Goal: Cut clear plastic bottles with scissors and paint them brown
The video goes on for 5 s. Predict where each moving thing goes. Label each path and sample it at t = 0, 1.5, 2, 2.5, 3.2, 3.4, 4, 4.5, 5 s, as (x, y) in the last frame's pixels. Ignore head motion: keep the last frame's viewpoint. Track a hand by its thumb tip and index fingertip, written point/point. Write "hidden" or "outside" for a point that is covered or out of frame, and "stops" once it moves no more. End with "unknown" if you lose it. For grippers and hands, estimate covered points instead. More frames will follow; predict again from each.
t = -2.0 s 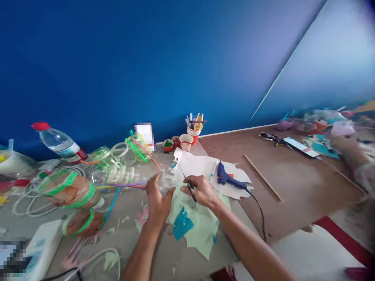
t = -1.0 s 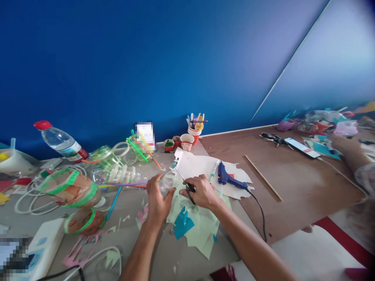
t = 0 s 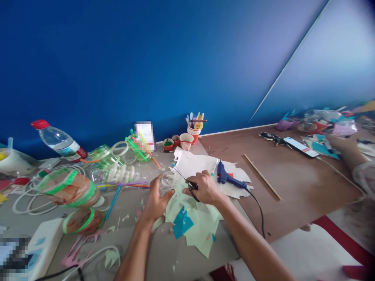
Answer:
black-handled scissors: (189, 183) (189, 189) (189, 190) (189, 190) (189, 192) (189, 192) (187, 201) (195, 169) (191, 175)
clear cut plastic bottle section: (168, 183) (166, 191) (167, 192) (169, 194) (171, 198) (171, 199) (176, 216) (158, 180) (166, 181)
left hand: (172, 189)/(166, 174) (170, 197)/(171, 184) unknown
right hand: (182, 189)/(187, 184) (187, 200)/(189, 192) (187, 201)/(189, 192) (187, 201)/(189, 193) (187, 201)/(190, 196) (187, 201)/(192, 198) (185, 200)/(188, 200) (190, 174)/(186, 171) (189, 180)/(181, 171)

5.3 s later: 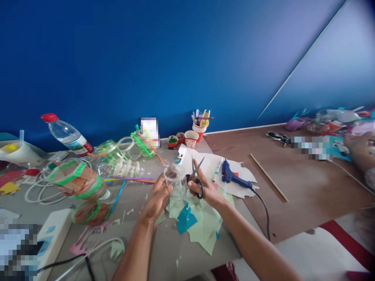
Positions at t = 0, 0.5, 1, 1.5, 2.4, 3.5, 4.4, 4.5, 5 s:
clear cut plastic bottle section: (173, 176) (177, 174) (173, 176) (173, 174) (172, 179) (172, 178) (162, 172) stops
left hand: (172, 184)/(175, 167) (177, 185)/(177, 168) (180, 183)/(175, 170) (177, 182)/(168, 167) (175, 186)/(169, 168) (174, 185)/(170, 169) (160, 174)/(162, 172) (161, 174)/(161, 173) (163, 176)/(163, 174)
right hand: (188, 183)/(190, 160) (182, 189)/(182, 172) (182, 188)/(183, 171) (184, 186)/(185, 178) (187, 188)/(188, 182) (189, 187)/(192, 186) (199, 182)/(200, 162) (198, 183)/(199, 163) (196, 175)/(198, 165)

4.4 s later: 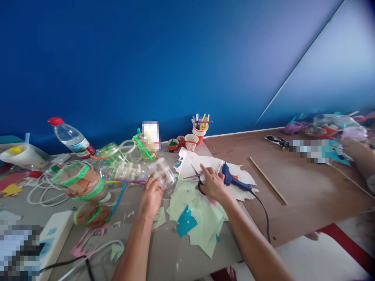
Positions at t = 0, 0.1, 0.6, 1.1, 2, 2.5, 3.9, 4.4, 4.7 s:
black-handled scissors: (199, 178) (198, 179) (198, 174) (202, 167) (194, 174) stops
left hand: (161, 176)/(162, 175) (161, 176)/(162, 175) (164, 178)/(163, 177) (166, 178)/(164, 179) (167, 177)/(166, 169) (168, 179)/(165, 171) (166, 179)/(167, 174) (164, 178)/(163, 167) (161, 177)/(164, 167)
right hand: (199, 184)/(200, 165) (198, 186)/(199, 166) (196, 178)/(198, 168) (201, 174)/(202, 165) (198, 172)/(194, 171) (195, 176)/(191, 171) unknown

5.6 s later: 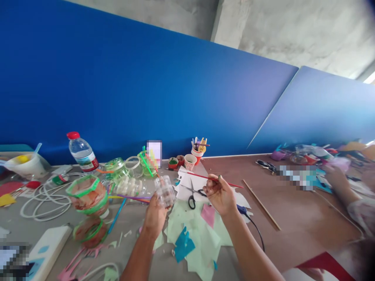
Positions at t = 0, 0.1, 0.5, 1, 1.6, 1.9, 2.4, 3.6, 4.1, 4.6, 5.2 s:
long red paintbrush: (211, 180) (211, 183) (211, 187) (212, 193) (213, 198) (214, 199) (214, 199) (214, 200) (215, 198) stops
right hand: (217, 176)/(212, 177) (213, 180)/(210, 181) (214, 184)/(207, 182) (208, 189)/(202, 187) (203, 194)/(198, 192) (202, 194)/(197, 193) (201, 195)/(196, 194) (203, 195)/(199, 196) (206, 192)/(201, 193) stops

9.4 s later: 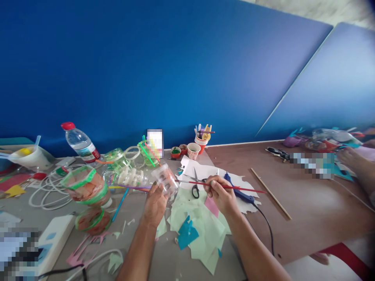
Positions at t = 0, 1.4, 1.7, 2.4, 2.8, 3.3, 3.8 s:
clear cut plastic bottle section: (166, 180) (171, 188) (168, 188) (165, 189) (164, 187) (167, 182) (168, 180)
left hand: (164, 184)/(163, 178) (162, 187)/(168, 180) (161, 187)/(168, 181) (159, 186)/(174, 181) (158, 184)/(171, 182) (158, 183)/(165, 179) (167, 185)/(165, 182)

